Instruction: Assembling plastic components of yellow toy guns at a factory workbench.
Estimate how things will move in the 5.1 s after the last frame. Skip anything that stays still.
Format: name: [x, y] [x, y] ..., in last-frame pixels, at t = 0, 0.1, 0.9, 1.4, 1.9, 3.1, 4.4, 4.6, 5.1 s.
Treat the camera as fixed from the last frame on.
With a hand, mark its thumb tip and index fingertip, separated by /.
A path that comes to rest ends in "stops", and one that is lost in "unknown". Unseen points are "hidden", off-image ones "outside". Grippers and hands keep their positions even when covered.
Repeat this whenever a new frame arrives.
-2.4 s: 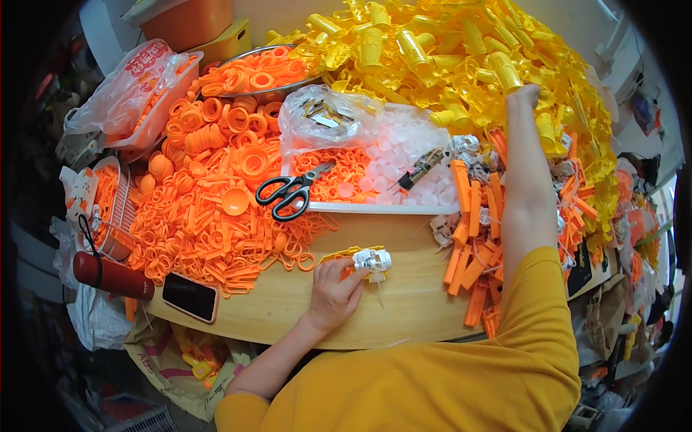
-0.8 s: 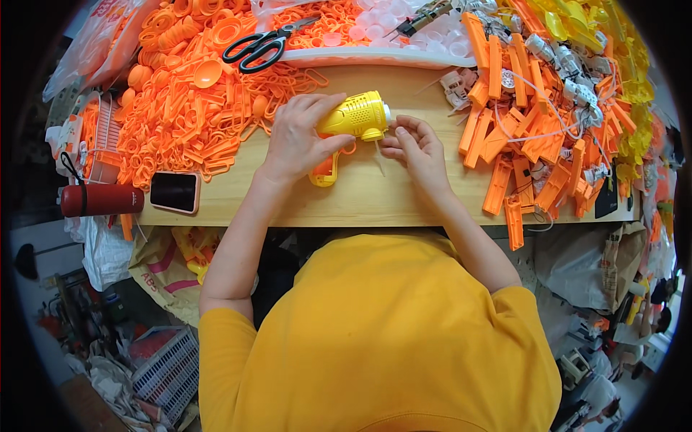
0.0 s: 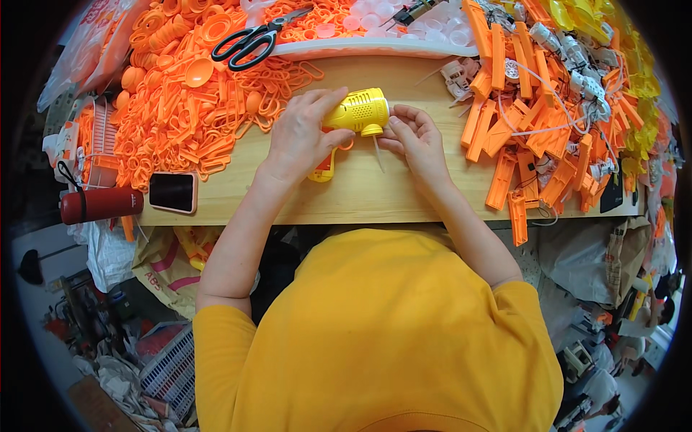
yellow toy gun body: [346, 124] [346, 124] [362, 143] [364, 134] [364, 136] [368, 132] [382, 137] [390, 130] [398, 125]
yellow gun shell half: [355, 111] [355, 112] [363, 156] [362, 151] [363, 152] hidden hidden hidden hidden
left hand: [347, 135]/[342, 91] [347, 136]/[344, 90] [298, 108]/[325, 121] [292, 113]/[322, 115] [291, 113]/[325, 115] [288, 85]/[334, 105] [350, 132]/[350, 137] [366, 135]/[362, 136] [382, 161]/[356, 164]
right hand: [394, 116]/[393, 108] [392, 113]/[395, 106] [372, 172]/[393, 114] [382, 147]/[421, 112] [382, 141]/[426, 111] [383, 150]/[397, 109] [385, 155]/[371, 128] [390, 155]/[380, 118] [399, 142]/[387, 118]

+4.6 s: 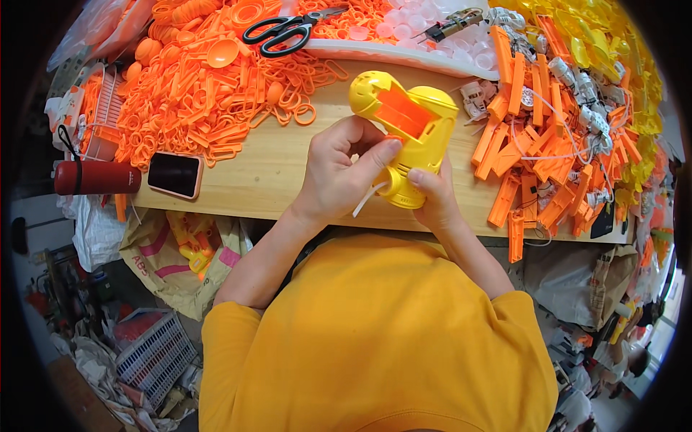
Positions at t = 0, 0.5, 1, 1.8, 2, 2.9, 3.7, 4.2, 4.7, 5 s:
yellow toy gun body: [413, 140] [418, 136] [411, 134] [386, 169] [381, 186] [371, 180] [400, 153] [400, 153] [383, 186] [372, 185]
left hand: [392, 142]/[386, 142] [400, 169]/[373, 169] [395, 168]/[369, 171] [332, 84]/[347, 94] [326, 89]/[339, 123] [295, 91]/[341, 131] [380, 145]/[376, 153] [383, 144]/[379, 155] [326, 94]/[347, 125] [300, 87]/[322, 127]
right hand: [412, 164]/[401, 127] [419, 153]/[406, 127] [415, 153]/[404, 124] [403, 141]/[359, 162] [388, 154]/[343, 180] [388, 158]/[341, 182] [403, 152]/[390, 130] [411, 143]/[388, 137] [394, 156]/[356, 182] [376, 153]/[341, 182]

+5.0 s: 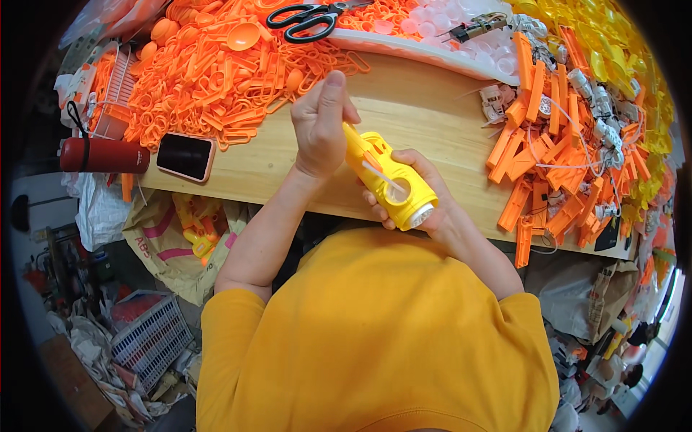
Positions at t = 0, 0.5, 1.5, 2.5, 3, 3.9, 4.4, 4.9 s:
yellow toy gun body: [390, 179] [396, 144] [421, 157] [470, 158] [468, 162] [399, 186] [390, 209] [385, 218]
orange nozzle ring: hidden hidden outside [350, 142] [351, 141] [374, 146] [365, 185] [361, 215]
left hand: [326, 75]/[345, 117] [297, 93]/[321, 120] outside [361, 165]/[345, 132] [363, 154]/[352, 110] [382, 142]/[389, 128] [382, 160]/[401, 148] [377, 191]/[402, 165]
right hand: [396, 147]/[358, 174] [368, 169]/[413, 115] [411, 156]/[429, 119] [479, 140]/[479, 117] [473, 145]/[474, 122] [383, 195]/[379, 153] [378, 220]/[372, 178] [372, 240]/[360, 191]

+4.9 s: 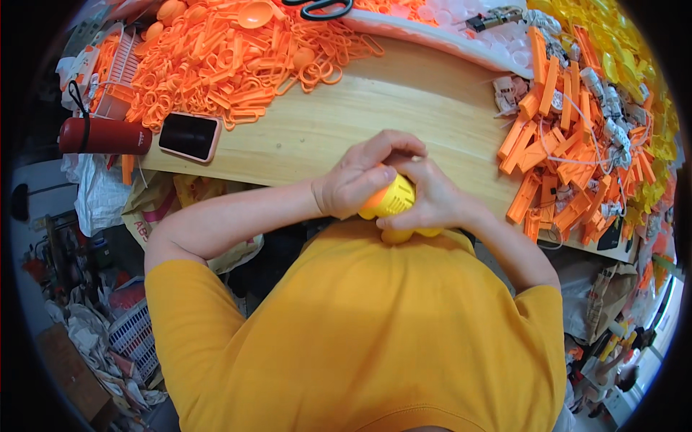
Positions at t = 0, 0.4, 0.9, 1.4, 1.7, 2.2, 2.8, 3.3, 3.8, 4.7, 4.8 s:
yellow toy gun body: [397, 203] [405, 178] [389, 162] [389, 126] [389, 127] [370, 150] [360, 157] [361, 139] [378, 126] [388, 133] [390, 137]
orange nozzle ring: [374, 198] hidden hidden hidden hidden hidden hidden hidden hidden [395, 182] [395, 189]
large orange dome cap: [255, 14] [255, 14] [255, 14] [235, 25] [362, 106] hidden hidden [371, 139] [387, 115] [400, 100] [401, 100]
small orange dome cap: [303, 58] [303, 58] [303, 58] [303, 58] [303, 58] [303, 58] [303, 58] [306, 56] [310, 65] [322, 89] [324, 93]
left hand: [392, 173]/[417, 149] [407, 127]/[420, 113] [360, 88]/[362, 85] [248, 16]/[247, 11] [367, 48]/[361, 67] [404, 94]/[388, 104] [385, 113]/[379, 117] [313, 62]/[297, 51] [292, 47]/[281, 45] [311, 85]/[322, 69] [316, 89]/[327, 76]
right hand: [383, 224]/[371, 174] [391, 169]/[388, 134] [389, 184]/[392, 118] [371, 144]/[395, 95] [357, 146]/[378, 99] [344, 162]/[363, 122] [339, 169]/[357, 129] [350, 159]/[369, 115] [361, 143]/[383, 99] [373, 125]/[392, 95] [376, 125]/[392, 101]

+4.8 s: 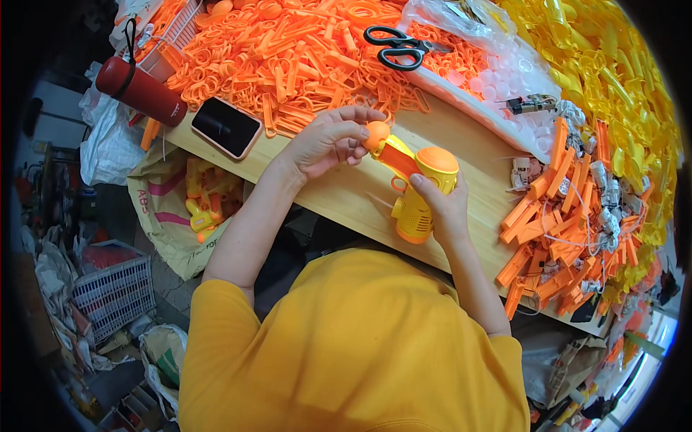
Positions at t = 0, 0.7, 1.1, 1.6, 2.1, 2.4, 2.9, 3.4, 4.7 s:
yellow toy gun body: [419, 190] [406, 213] [414, 216] [433, 207] [440, 206] [452, 197] [441, 197] [404, 219] [453, 181]
orange nozzle ring: [412, 237] [402, 260] [410, 263] [421, 249] [425, 245] [431, 233] [439, 240] [431, 252] [446, 224]
large orange dome cap: [437, 160] [419, 173] [429, 177] [456, 177] [462, 175] [478, 171] [448, 155] hidden [468, 143]
small orange dome cap: [375, 135] hidden hidden [411, 154] [423, 149] [440, 138] [394, 162] [347, 207] [415, 136]
orange sight clip: hidden hidden hidden hidden [376, 94] [377, 148] [400, 129] [429, 198] hidden
left hand: [371, 129]/[381, 119] [378, 141]/[375, 150] [389, 148]/[393, 158] [375, 101]/[380, 95] [380, 97]/[384, 87] [377, 148]/[384, 139] [398, 134]/[396, 122] [429, 199]/[428, 194] [356, 121]/[351, 108]
right hand: [412, 177]/[428, 158] [414, 183]/[400, 178] [421, 189]/[407, 183] [450, 180]/[433, 180] [475, 182]/[443, 177] [486, 197]/[453, 178] [473, 187]/[432, 175] [441, 175]/[390, 192] [483, 179]/[452, 160]

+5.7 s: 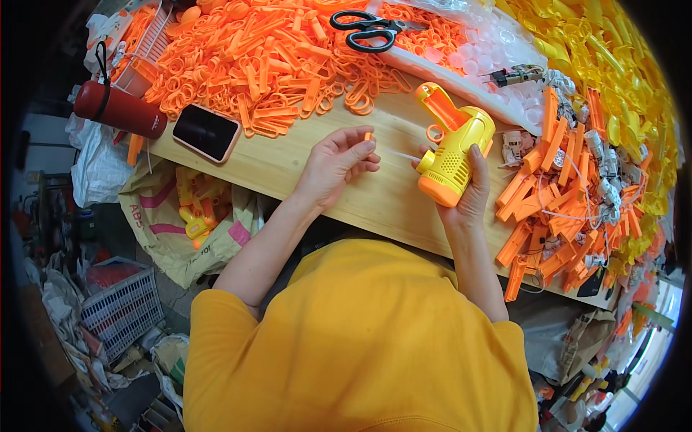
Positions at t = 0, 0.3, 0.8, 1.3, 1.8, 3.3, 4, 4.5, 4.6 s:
yellow toy gun body: [454, 149] [443, 150] [448, 146] [454, 139] [440, 157] [402, 161] stops
orange nozzle ring: [438, 191] [425, 193] [423, 193] [416, 179] [428, 203] [448, 163] stops
large orange dome cap: [479, 114] [467, 112] [475, 112] [488, 112] [459, 121] [365, 149] stops
small orange dome cap: [425, 91] [411, 89] [418, 83] [435, 74] [407, 106] [359, 203] stops
orange sight clip: [488, 147] [477, 146] [480, 150] [485, 154] [472, 154] [402, 134] stops
left hand: [368, 142]/[369, 131] [398, 158]/[405, 136] [427, 192]/[416, 140] [436, 186]/[417, 138] [338, 95]/[334, 82] [429, 51]/[428, 38] [357, 106]/[349, 93] [338, 88]/[329, 85] [332, 87]/[322, 84]
right hand: [475, 145]/[453, 129] [460, 144]/[433, 129] [454, 148]/[436, 129] [453, 143]/[462, 121] [448, 157]/[439, 136] outside outside outside outside/[475, 0]

